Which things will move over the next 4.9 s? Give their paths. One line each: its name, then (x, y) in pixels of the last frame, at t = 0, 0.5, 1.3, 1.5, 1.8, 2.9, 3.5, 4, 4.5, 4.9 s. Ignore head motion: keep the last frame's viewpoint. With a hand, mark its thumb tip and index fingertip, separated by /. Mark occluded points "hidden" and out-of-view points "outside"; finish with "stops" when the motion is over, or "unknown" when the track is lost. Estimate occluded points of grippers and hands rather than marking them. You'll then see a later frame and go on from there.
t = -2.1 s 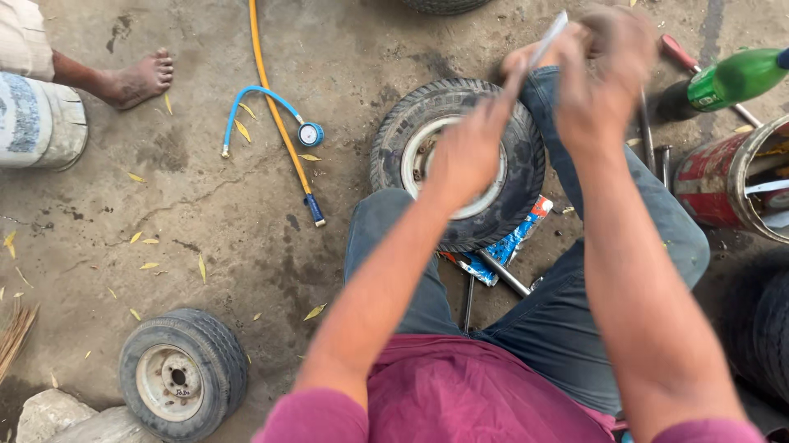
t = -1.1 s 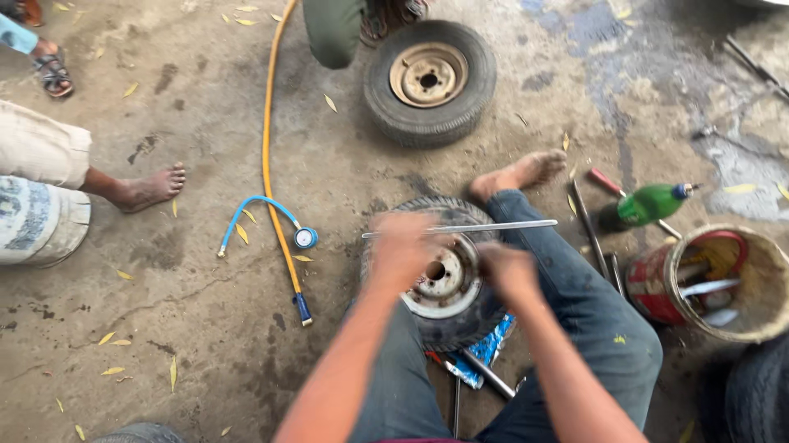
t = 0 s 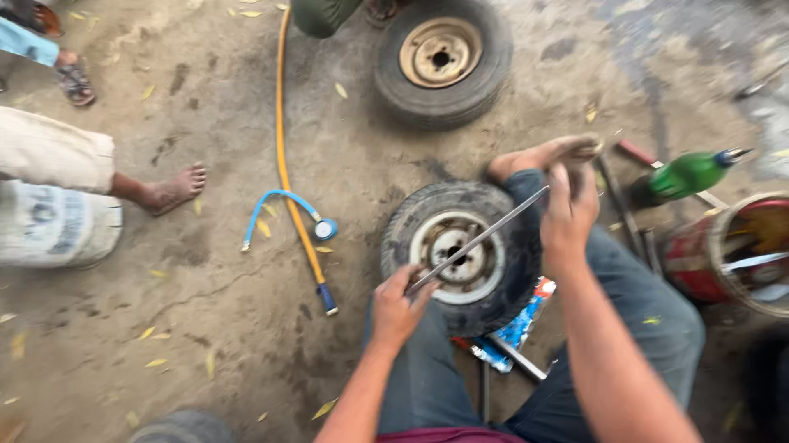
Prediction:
metal T-handle socket wrench: (478, 240) (476, 223) (472, 196) (474, 197) (459, 199) (527, 215) (480, 292) (463, 290) (432, 311) (432, 283)
left hand: (426, 277)/(416, 268) (540, 125)/(532, 100) (411, 163)/(397, 151) (429, 98)/(409, 82) (428, 113)/(418, 104) (415, 255)/(410, 246) (459, 303)/(466, 291) (421, 265)/(429, 254) (472, 289)/(453, 262) (444, 267)/(402, 237)
right hand: (557, 180)/(552, 186) (441, 277)/(450, 299) (543, 168)/(550, 183) (526, 234)/(539, 256) (474, 233)/(492, 245) (533, 252)/(522, 265) (493, 338)/(490, 343) (492, 332)/(484, 344) (480, 333)/(486, 332) (466, 335)/(472, 334)

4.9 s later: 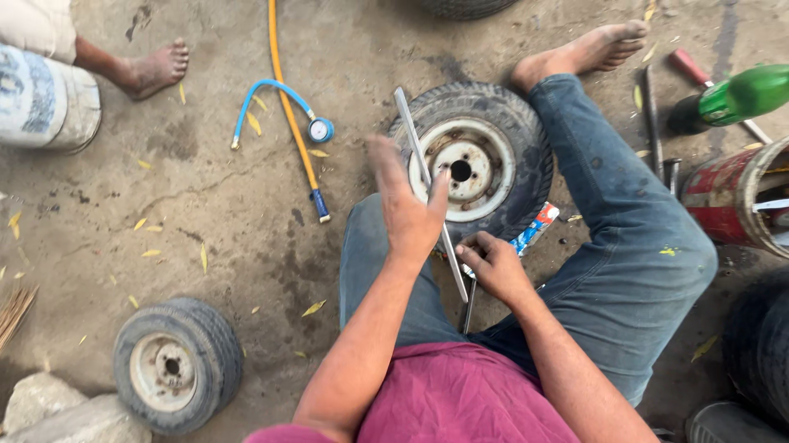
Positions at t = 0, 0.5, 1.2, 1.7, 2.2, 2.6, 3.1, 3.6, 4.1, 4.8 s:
metal T-handle socket wrench: (430, 192) (434, 182) (429, 196) (416, 197) (450, 195) (423, 202) (432, 183) (454, 220) (404, 183) (438, 194)
left hand: (446, 176)/(403, 138) (462, 194)/(451, 156) (455, 178)/(432, 146) (439, 177)/(397, 133) (462, 208)/(464, 184) (451, 191)/(444, 141) (460, 190)/(429, 143) (484, 212)/(463, 191) (452, 187)/(448, 162) (450, 207)/(456, 181)

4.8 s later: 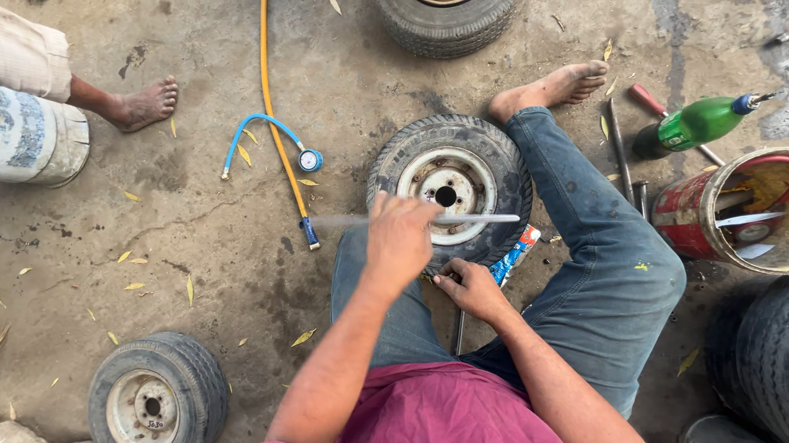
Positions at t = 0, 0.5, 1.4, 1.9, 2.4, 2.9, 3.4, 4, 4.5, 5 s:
metal T-handle socket wrench: (425, 219) (416, 202) (409, 208) (405, 217) (365, 226) (375, 233) (362, 226) (336, 233) (334, 237) (359, 220)
left hand: (437, 232)/(442, 206) (423, 208)/(416, 180) (432, 206)/(407, 172) (437, 218)/(411, 195) (376, 211)/(362, 171) (378, 216)/(366, 178) (362, 199)/(350, 165) (328, 205)/(309, 171) (324, 212)/(309, 179) (351, 193)/(331, 165)
right hand: (438, 280)/(446, 277) (437, 280)/(445, 276) (440, 282)/(450, 277) (443, 283)/(450, 279) (443, 285)/(452, 281) (444, 288)/(452, 283) (442, 288)/(451, 283) (431, 217)/(427, 206) (430, 212)/(435, 199) (438, 203)/(442, 193)

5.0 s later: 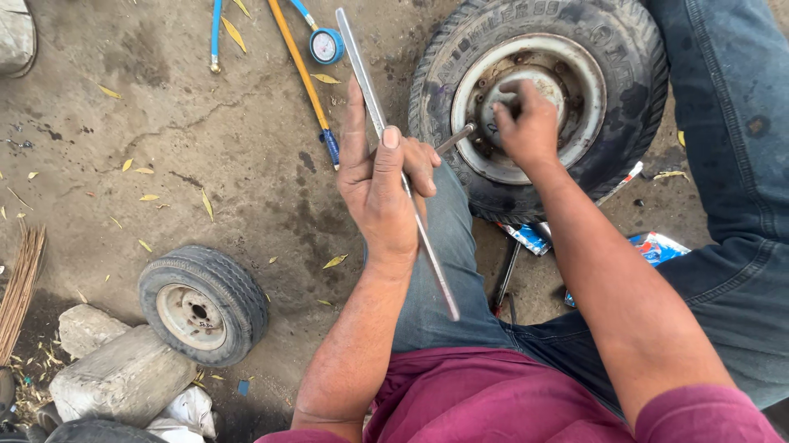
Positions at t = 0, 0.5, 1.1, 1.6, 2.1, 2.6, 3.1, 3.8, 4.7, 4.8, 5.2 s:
metal T-handle socket wrench: (402, 172) (433, 168) (461, 96) (448, 119) (472, 91) (434, 128) (423, 64) (461, 92) (488, 11) (488, 23) (476, 88)
left hand: (392, 134)/(360, 81) (426, 122)/(377, 75) (495, 99)/(484, 45) (488, 59)/(453, 19) (498, 85)/(476, 54) (431, 84)/(412, 8) (454, 68)/(429, 11) (476, 53)/outside (501, 8)/outside (501, 24)/outside (412, 149)/(394, 145)
right hand: (498, 106)/(505, 91) (572, 110)/(571, 106) (593, 152)/(595, 152) (584, 149)/(588, 148) (574, 154)/(582, 150) (562, 155)/(571, 148) (558, 152)/(570, 142) (558, 138)/(570, 132) (511, 137)/(517, 120) (565, 57)/(587, 25) outside

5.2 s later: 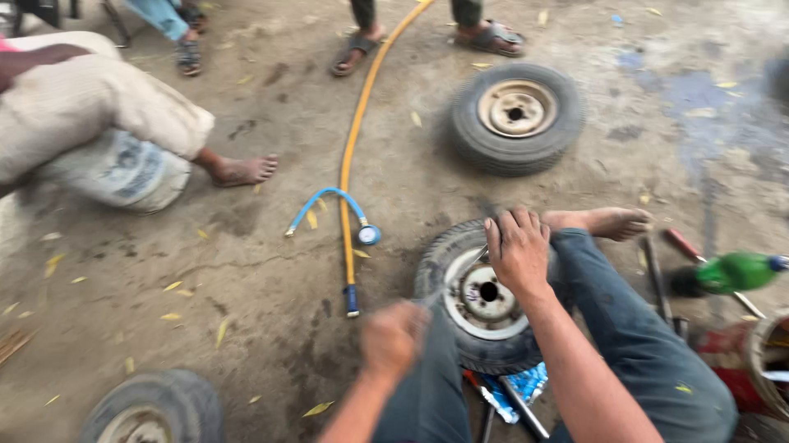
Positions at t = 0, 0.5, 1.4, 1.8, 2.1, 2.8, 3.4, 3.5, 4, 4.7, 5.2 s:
metal T-handle socket wrench: (462, 271) (439, 284) (456, 270) (431, 265) (444, 268) (490, 249) (499, 261) (478, 263) (473, 252) (462, 228) (450, 242)
left hand: (415, 306)/(400, 305) (528, 260)/(522, 236) (397, 243)/(392, 251) (387, 193)/(380, 199) (409, 183)/(408, 189) (486, 279)/(489, 263) (488, 286)/(489, 272) (485, 286)/(487, 273) (474, 277)/(476, 266) (517, 241)/(498, 237) (481, 227)/(468, 185)
right hand: (492, 228)/(500, 228) (395, 320)/(404, 314) (512, 256)/(524, 256) (469, 297)/(487, 302) (484, 315)/(504, 325) (476, 259)/(485, 247) (487, 268)/(495, 257) (475, 273)/(484, 258) (464, 268)/(471, 262) (513, 361)/(521, 361) (493, 365)/(501, 362)

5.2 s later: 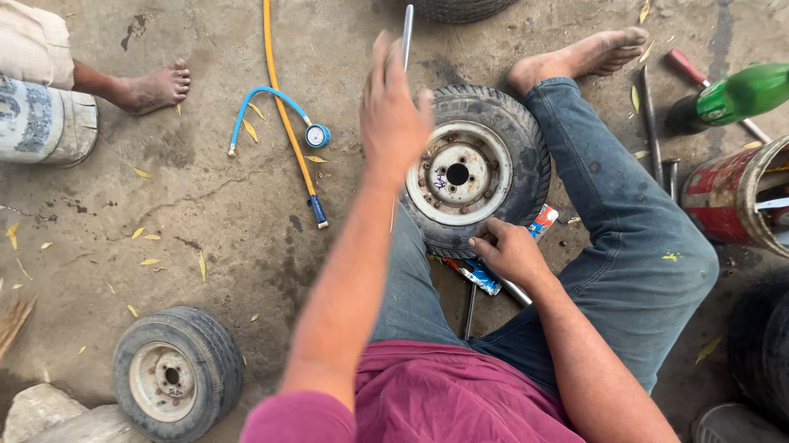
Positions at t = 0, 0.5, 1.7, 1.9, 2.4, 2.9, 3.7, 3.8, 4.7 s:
metal T-handle socket wrench: (401, 123) (392, 132) (422, 141) (382, 115) (410, 99) (416, 126) (410, 132) (404, 129) (419, 131)
left hand: (434, 96)/(408, 42) (393, 95)/(340, 71) (463, 97)/(425, 71) (406, 81)/(366, 59) (421, 112)/(438, 84) (408, 87)/(345, 57) (442, 123)/(438, 98) (442, 127)/(430, 111) (402, 184)/(388, 137)
right hand: (473, 243)/(481, 238) (468, 246)/(476, 240) (467, 240)/(476, 233) (466, 242)/(475, 235) (466, 238)/(474, 232) (462, 242)/(470, 235) (490, 106)/(504, 95) (468, 68)/(483, 61) (464, 165)/(457, 155)

